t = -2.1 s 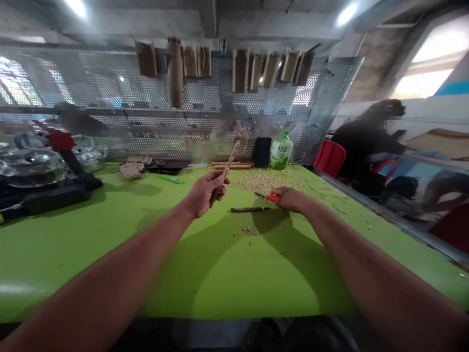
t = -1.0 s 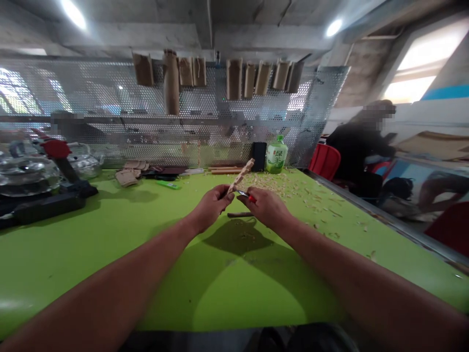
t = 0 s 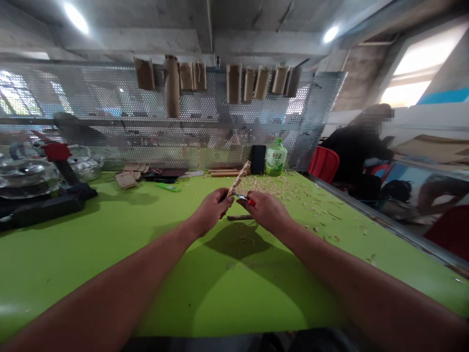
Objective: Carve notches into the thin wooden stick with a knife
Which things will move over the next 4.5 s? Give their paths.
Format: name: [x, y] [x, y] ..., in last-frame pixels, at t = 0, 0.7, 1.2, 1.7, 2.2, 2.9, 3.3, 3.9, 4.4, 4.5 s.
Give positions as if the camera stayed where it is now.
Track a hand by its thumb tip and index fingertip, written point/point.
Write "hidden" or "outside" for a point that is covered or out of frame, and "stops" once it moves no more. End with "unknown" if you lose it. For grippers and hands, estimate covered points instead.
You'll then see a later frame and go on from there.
thin notched wooden stick: [235, 184] [236, 183] [235, 182] [242, 183] [241, 185] [240, 182] [243, 181] [220, 170] [231, 174] [231, 174]
orange and black utility knife: [251, 202] [248, 204] [248, 204] [254, 202] [251, 202] [251, 199] [254, 197] [257, 194] [248, 201] [248, 200]
left hand: [236, 197]/[236, 198] [238, 195]/[231, 200] [240, 194]/[228, 201] [237, 195]/[234, 203] [238, 198]/[235, 203] [237, 196]/[230, 204] [241, 198]/[233, 206] [227, 187]/[226, 182] [234, 194]/[235, 189] [233, 193]/[235, 187]
right hand: [240, 200]/[249, 207] [242, 201]/[245, 210] [239, 201]/[244, 209] [246, 199]/[248, 207] [244, 200]/[248, 206] [246, 195]/[248, 201] [242, 195]/[247, 201] [244, 190]/[250, 199] [237, 202]/[248, 207] [238, 202]/[248, 207]

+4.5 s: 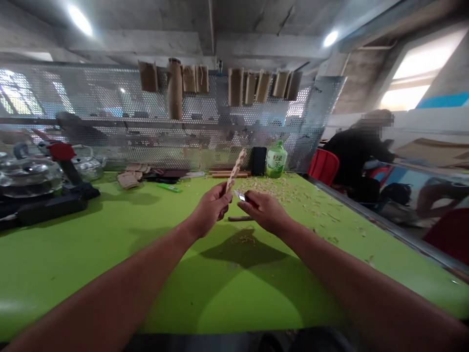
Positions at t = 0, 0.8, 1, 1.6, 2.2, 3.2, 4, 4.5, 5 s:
left hand: [235, 194]/[236, 188] [233, 196]/[237, 191] [238, 197]/[233, 189] [239, 195]/[235, 192] [237, 195]/[236, 196] [237, 195]/[235, 199] [237, 194]/[237, 197] stops

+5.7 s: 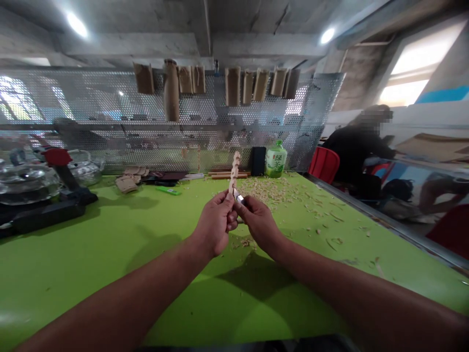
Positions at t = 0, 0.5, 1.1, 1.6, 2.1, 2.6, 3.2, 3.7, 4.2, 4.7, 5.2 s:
thin notched wooden stick: [233, 181] [233, 183] [242, 188] [243, 189] [235, 182] [240, 182] stops
orange and black utility knife: [244, 203] [259, 211] [258, 212] [260, 212] [265, 205] [272, 188] [262, 199] [259, 204] [255, 206] [255, 210] [255, 204]
left hand: [237, 196]/[237, 199] [236, 198]/[238, 201] [242, 203]/[243, 198] [241, 205]/[245, 201] [236, 199]/[238, 205] [238, 200]/[242, 194] [240, 200]/[238, 196] stops
right hand: [233, 203]/[240, 212] [246, 192]/[251, 197] [242, 199]/[242, 202] [246, 200]/[245, 205] [249, 193]/[253, 201] [258, 184]/[265, 189] [249, 194]/[245, 196] [245, 202]/[241, 203] [248, 208]/[237, 203] [249, 210]/[236, 202] [249, 205]/[245, 209]

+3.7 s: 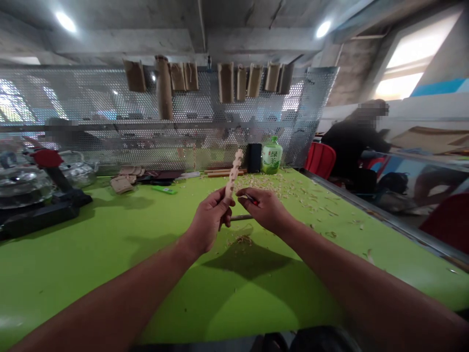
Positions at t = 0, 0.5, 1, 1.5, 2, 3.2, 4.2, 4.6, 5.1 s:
thin notched wooden stick: [232, 180] [232, 180] [235, 181] [233, 180] [236, 183] [238, 190] [243, 188] [232, 183] [229, 181]
orange and black utility knife: [254, 200] [250, 203] [250, 206] [249, 201] [249, 202] [248, 208] [257, 212] [254, 204] [255, 217]
left hand: [233, 197]/[235, 194] [236, 197]/[237, 192] [237, 199]/[239, 193] [235, 199]/[237, 196] [237, 201]/[239, 202] [236, 204]/[229, 219] [239, 202]/[240, 212] [231, 195]/[237, 201] [229, 194]/[233, 197]
right hand: [240, 199]/[236, 200] [243, 205]/[232, 200] [244, 207]/[231, 199] [244, 202]/[240, 206] [246, 204]/[238, 205] [244, 211]/[242, 218] [252, 223]/[243, 227] [239, 204]/[245, 203] [239, 196]/[245, 207]

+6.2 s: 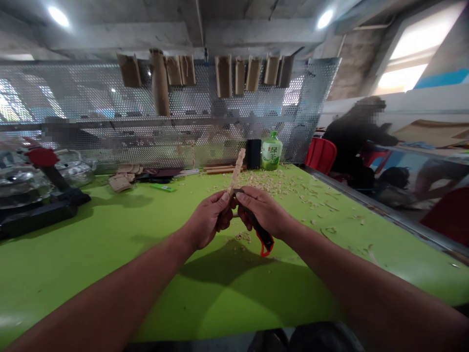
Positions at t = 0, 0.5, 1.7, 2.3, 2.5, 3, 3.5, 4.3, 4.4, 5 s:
thin notched wooden stick: [235, 178] [235, 179] [236, 181] [237, 182] [237, 183] [237, 183] [231, 181] [208, 178] [209, 181] [217, 185]
orange and black utility knife: [255, 223] [254, 224] [260, 229] [260, 225] [263, 229] [263, 227] [257, 218] [246, 224] [250, 213] [254, 183]
left hand: [233, 194]/[231, 204] [233, 193]/[230, 205] [236, 199]/[230, 214] [234, 200]/[230, 214] [234, 200]/[230, 214] [234, 199]/[232, 212] [231, 197]/[232, 204] [214, 187]/[218, 184] [213, 188]/[219, 187] [221, 194]/[227, 191]
right hand: [237, 194]/[239, 204] [237, 194]/[239, 204] [237, 198]/[243, 208] [237, 199]/[245, 209] [237, 200]/[241, 207] [237, 199]/[241, 207] [240, 191]/[242, 200] [231, 204]/[233, 210] [238, 195]/[236, 198] [246, 185]/[240, 179]

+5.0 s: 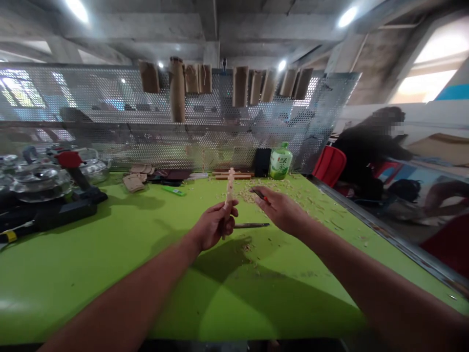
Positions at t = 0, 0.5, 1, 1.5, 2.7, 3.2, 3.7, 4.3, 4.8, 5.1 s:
thin notched wooden stick: [229, 197] [233, 197] [224, 202] [252, 246] [255, 251] stops
orange and black utility knife: [265, 200] [269, 212] [290, 219] [290, 219] [290, 219] [290, 219] [290, 219] [290, 219] [290, 219] hidden
dark slim metal carving tool: [251, 225] [251, 225] [250, 225] [268, 213] [251, 222] [253, 223] [254, 225] [254, 226] [254, 226] [250, 223]
left hand: [232, 207]/[237, 203] [232, 207]/[234, 214] [225, 209]/[221, 206] [247, 247]/[241, 245] [252, 252]/[243, 255] unknown
right hand: [256, 199]/[250, 191] [263, 214]/[262, 211] [248, 231]/[235, 225] [276, 190]/[266, 197] [254, 214]/[253, 212] unknown

